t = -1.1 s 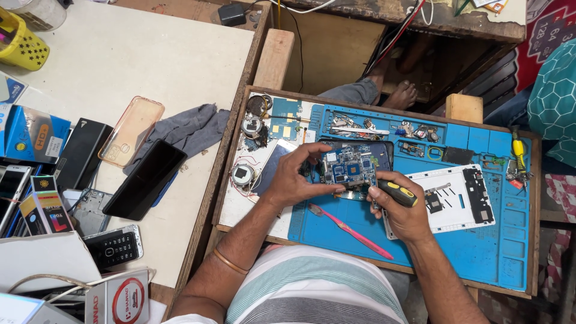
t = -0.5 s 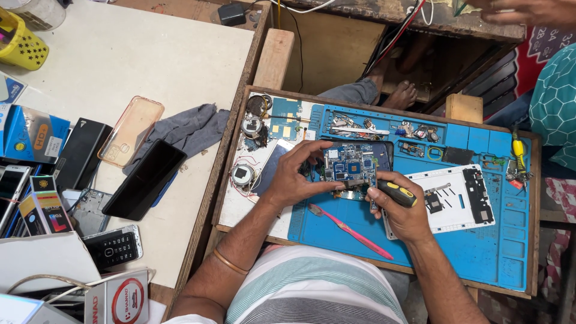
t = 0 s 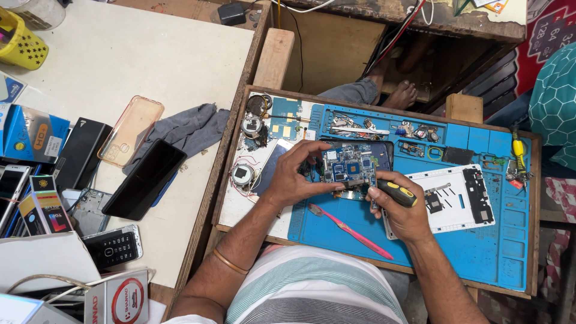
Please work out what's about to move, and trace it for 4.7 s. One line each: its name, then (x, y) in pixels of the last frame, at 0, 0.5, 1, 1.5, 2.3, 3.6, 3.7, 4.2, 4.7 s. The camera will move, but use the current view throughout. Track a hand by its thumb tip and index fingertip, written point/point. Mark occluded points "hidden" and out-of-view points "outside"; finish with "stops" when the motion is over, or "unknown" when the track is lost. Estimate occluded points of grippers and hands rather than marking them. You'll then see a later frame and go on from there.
black and yellow screwdriver: (389, 189) (388, 188) (390, 185) (393, 195) (390, 200) (390, 201) (404, 183) (390, 189) (389, 190)
left hand: (339, 190)/(329, 148) (338, 186)/(326, 145) (338, 189)/(329, 146) (337, 187)/(329, 144) (337, 188)/(331, 143) (335, 187)/(327, 144) (333, 184)/(323, 141) (326, 169)/(330, 149) (321, 165)/(327, 152)
right hand: (372, 192)/(370, 177) (374, 190)/(371, 176) (376, 187)/(377, 172) (384, 198)/(387, 179) (375, 201)/(384, 180) (377, 201)/(382, 182) (387, 190)/(392, 172) (372, 189)/(370, 180) (371, 190)/(370, 181)

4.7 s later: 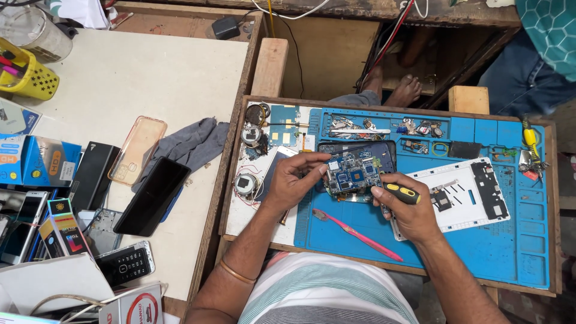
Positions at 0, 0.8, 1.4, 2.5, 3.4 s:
left hand: (322, 170)/(327, 157) (322, 172)/(328, 159) (322, 172)/(327, 159) (322, 169)/(323, 156) (339, 192)/(330, 149)
right hand: (375, 191)/(374, 182) (377, 191)/(374, 182) (375, 193)/(373, 183) (376, 192)/(374, 183) (389, 197)/(398, 171)

